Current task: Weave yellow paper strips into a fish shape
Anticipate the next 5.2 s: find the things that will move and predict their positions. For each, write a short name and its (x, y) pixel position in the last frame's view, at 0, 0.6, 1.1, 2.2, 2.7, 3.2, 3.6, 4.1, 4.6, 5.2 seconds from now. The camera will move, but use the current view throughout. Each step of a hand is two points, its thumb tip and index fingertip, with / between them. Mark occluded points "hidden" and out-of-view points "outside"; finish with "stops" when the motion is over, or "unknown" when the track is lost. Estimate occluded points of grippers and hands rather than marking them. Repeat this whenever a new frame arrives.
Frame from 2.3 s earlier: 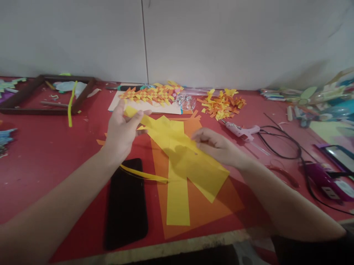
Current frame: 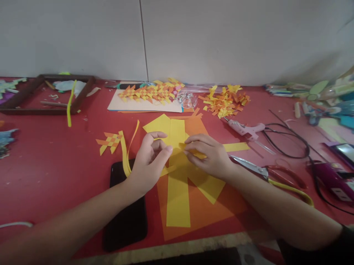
wide yellow paper strip: (207, 151) (203, 155) (199, 159) (224, 135) (221, 135) (219, 136) (217, 142) (210, 150) stops
thin curled yellow paper strip: (129, 150) (129, 150) (129, 150) (136, 168) (135, 156) (131, 152) (139, 147) stops
thin straight yellow paper strip: (125, 162) (125, 162) (125, 162) (139, 178) (132, 163) (145, 150) (139, 141) stops
left hand: (169, 145)/(165, 139) (177, 155)/(175, 156) (178, 158)/(176, 151) (144, 145)/(132, 130) (137, 133)/(134, 123) (140, 132)/(136, 129) (185, 164)/(175, 136) (179, 157)/(176, 150) stops
right hand: (187, 150)/(185, 152) (183, 160)/(182, 157) (186, 158)/(184, 160) (194, 140)/(194, 140) (192, 144)/(191, 142) (191, 143)/(190, 142) (189, 151)/(188, 146) (182, 158)/(183, 152) (183, 156)/(182, 156) (184, 150)/(181, 156)

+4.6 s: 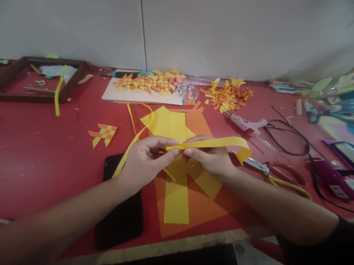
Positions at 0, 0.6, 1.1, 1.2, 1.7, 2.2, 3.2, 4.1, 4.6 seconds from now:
wide yellow paper strip: (215, 142) (215, 143) (215, 144) (215, 143) (214, 143) (218, 130) (218, 131) (216, 127) (216, 129)
left hand: (180, 151)/(177, 144) (178, 149)/(176, 143) (178, 147)/(175, 146) (180, 151)/(178, 150) (182, 151)/(177, 156) (164, 140)/(163, 146) (179, 152)/(181, 145) (163, 138)/(158, 147) (180, 155)/(175, 155)
right hand: (184, 149)/(183, 150) (185, 144)/(182, 150) (185, 144)/(183, 149) (183, 146)/(182, 152) (183, 147)/(185, 152) (199, 131)/(200, 138) (188, 147)/(189, 153) (198, 130)/(198, 139) (191, 146)/(191, 151)

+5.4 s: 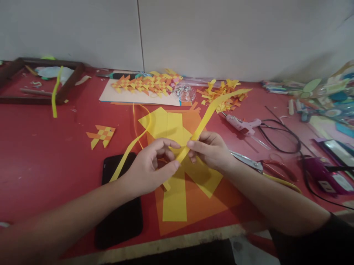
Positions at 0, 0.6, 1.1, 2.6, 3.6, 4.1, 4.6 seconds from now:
wide yellow paper strip: (204, 122) (201, 131) (198, 134) (190, 139) (186, 147) (179, 156) (173, 173)
left hand: (180, 161)/(178, 151) (184, 164)/(176, 174) (183, 163)/(174, 171) (184, 164)/(179, 170) (181, 165)/(172, 174) (182, 162)/(176, 170) (181, 171)/(170, 177)
right hand: (187, 144)/(190, 148) (189, 145)/(192, 149) (182, 159)/(185, 160) (181, 156)/(187, 160) (184, 152)/(190, 155) (181, 157)/(188, 158) (182, 153)/(191, 157)

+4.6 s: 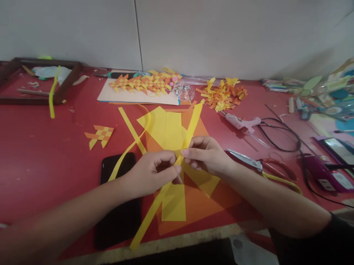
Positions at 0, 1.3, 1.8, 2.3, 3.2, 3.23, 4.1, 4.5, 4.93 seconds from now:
wide yellow paper strip: (172, 173) (168, 186) (161, 189) (157, 192) (156, 197) (156, 199) (157, 205) (149, 205) (143, 204)
left hand: (180, 170)/(169, 177) (180, 165)/(174, 181) (177, 160)/(176, 176) (179, 160)/(175, 175) (177, 164)/(175, 179) (177, 164)/(175, 180) (180, 164)/(176, 177) (182, 160)/(174, 174) (180, 160)/(173, 174)
right hand: (180, 153)/(190, 157) (181, 152)/(190, 154) (180, 149)/(188, 152) (179, 152)/(185, 157) (179, 155)/(187, 158) (180, 154)/(187, 158) (177, 150)/(185, 156) (180, 144)/(191, 152) (184, 140)/(193, 148)

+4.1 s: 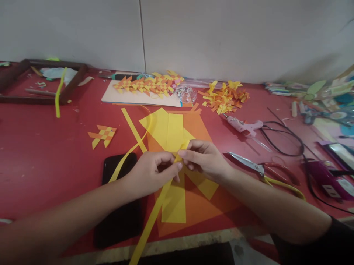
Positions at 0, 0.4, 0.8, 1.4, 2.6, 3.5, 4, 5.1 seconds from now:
wide yellow paper strip: (157, 206) (149, 205) (144, 204) (142, 204) (210, 190) (219, 197) (209, 202) (187, 173)
left hand: (181, 165)/(177, 179) (183, 162)/(175, 175) (181, 161)/(174, 175) (178, 156)/(173, 164) (181, 155)/(180, 150) (178, 154)/(172, 155) (180, 162)/(173, 168) (154, 134)/(152, 139)
right hand: (179, 151)/(187, 158) (182, 145)/(192, 153) (185, 142)/(194, 150) (180, 150)/(187, 152) (203, 122)/(204, 129) (179, 155)/(183, 157) (179, 158)/(183, 159) (180, 162)/(184, 162)

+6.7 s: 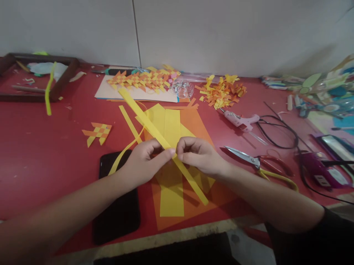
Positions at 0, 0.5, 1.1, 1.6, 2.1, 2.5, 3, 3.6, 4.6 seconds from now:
wide yellow paper strip: (165, 144) (149, 133) (147, 130) (192, 168) (209, 183) (204, 203) (203, 200) (188, 166) (172, 150)
left hand: (175, 150)/(169, 158) (148, 127)/(143, 140) (143, 123)/(139, 136) (188, 170)/(176, 168) (173, 150)/(165, 152) (178, 169)/(171, 170) (174, 153)/(169, 161) (164, 136)/(161, 139) (182, 158)/(171, 162)
right hand: (177, 156)/(181, 158) (181, 157)/(183, 157) (204, 142)/(208, 141) (181, 146)/(190, 149) (179, 155)/(187, 158) (176, 155)/(180, 157) (178, 156)/(183, 156) stops

